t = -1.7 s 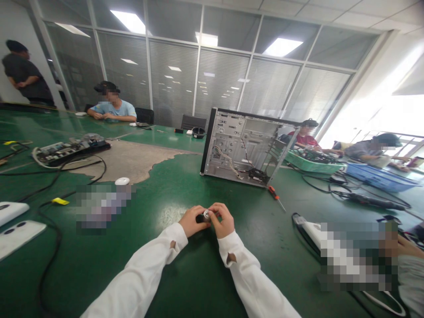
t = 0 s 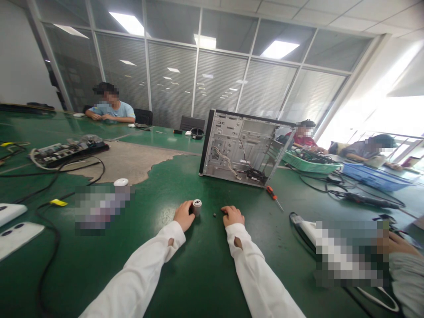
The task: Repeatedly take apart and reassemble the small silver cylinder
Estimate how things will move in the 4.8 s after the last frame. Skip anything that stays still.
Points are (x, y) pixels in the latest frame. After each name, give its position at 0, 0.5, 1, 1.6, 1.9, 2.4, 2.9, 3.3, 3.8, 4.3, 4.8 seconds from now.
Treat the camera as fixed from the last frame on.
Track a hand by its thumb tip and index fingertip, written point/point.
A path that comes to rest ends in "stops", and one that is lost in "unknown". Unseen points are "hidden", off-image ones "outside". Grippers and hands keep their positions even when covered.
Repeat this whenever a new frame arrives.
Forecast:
small silver cylinder: (197, 208) (199, 210) (230, 220) (277, 234) (303, 241) stops
small silver cylinder: hidden hidden hidden hidden (327, 273) (327, 273) hidden hidden hidden hidden (204, 211)
left hand: (191, 215)/(196, 204) (194, 216)/(200, 206) (202, 217)/(205, 206) (202, 215)/(204, 205) (201, 214)/(204, 205) (202, 213)/(204, 204) (202, 213)/(203, 204) (202, 213)/(204, 204) (202, 213)/(204, 204) (202, 213)/(204, 204) (197, 217)/(204, 204)
right hand: (228, 217)/(222, 210) (215, 214)/(213, 202) (230, 226)/(227, 216) (269, 230)/(265, 216) (214, 222)/(207, 210) (251, 228)/(247, 225) (311, 235)/(314, 236) (311, 235)/(311, 234) (322, 244)/(321, 236) unknown

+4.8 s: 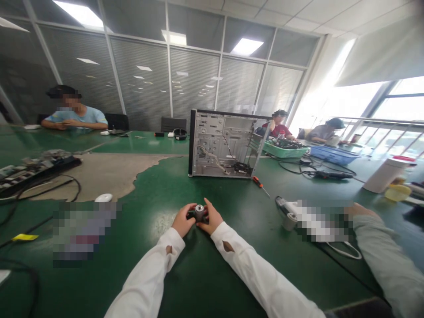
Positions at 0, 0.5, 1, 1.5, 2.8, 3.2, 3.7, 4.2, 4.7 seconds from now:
left hand: (193, 219)/(198, 206) (200, 221)/(198, 211) (202, 222)/(200, 211) (201, 216)/(199, 211) (204, 219)/(203, 213) (204, 220)/(203, 210) (205, 220)/(204, 212) (204, 218)/(203, 213) (204, 219)/(201, 210)
right hand: (200, 224)/(204, 197) (203, 228)/(199, 208) (202, 227)/(204, 205) (200, 227)/(204, 207) (209, 208)/(203, 212) (211, 205)/(202, 207) (214, 203)/(202, 208) (214, 203)/(204, 210) (212, 205)/(207, 210)

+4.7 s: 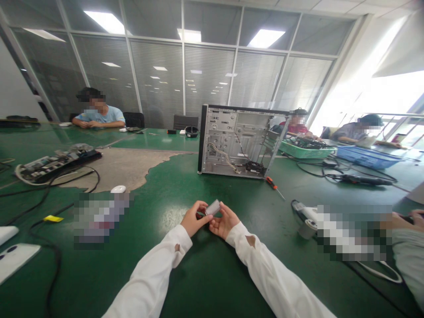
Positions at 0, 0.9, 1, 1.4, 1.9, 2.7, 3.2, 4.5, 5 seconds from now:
small silver cylinder: (213, 208) (214, 208) (214, 208) (217, 206) (215, 203) (208, 214) (206, 211) (206, 215) (205, 211)
right hand: (220, 203)/(214, 208) (220, 203)/(213, 209) (220, 203)/(213, 208) (225, 200)/(216, 206) (224, 202)/(215, 201) (208, 228)/(211, 201) (212, 230)/(210, 201) (215, 214)/(210, 210) (224, 207)/(223, 205)

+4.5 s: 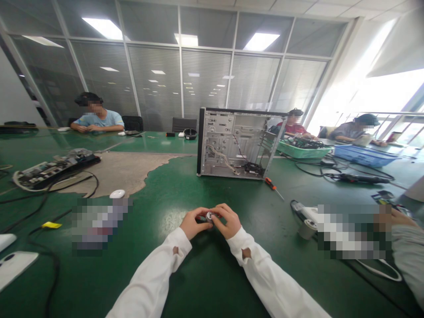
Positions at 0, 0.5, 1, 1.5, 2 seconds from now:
small silver cylinder: (206, 217) (205, 213) (197, 208) (198, 209) (203, 213)
tiny dark metal insert: hidden (223, 205) (220, 216) (220, 217) hidden
left hand: (211, 226)/(212, 213) (209, 221)/(208, 210) (200, 214)/(199, 203) (195, 217)/(198, 204) (195, 218)/(198, 205)
right hand: (214, 217)/(210, 213) (224, 209)/(222, 208) (227, 220)/(219, 214) (229, 220)/(220, 213) (217, 222)/(210, 207)

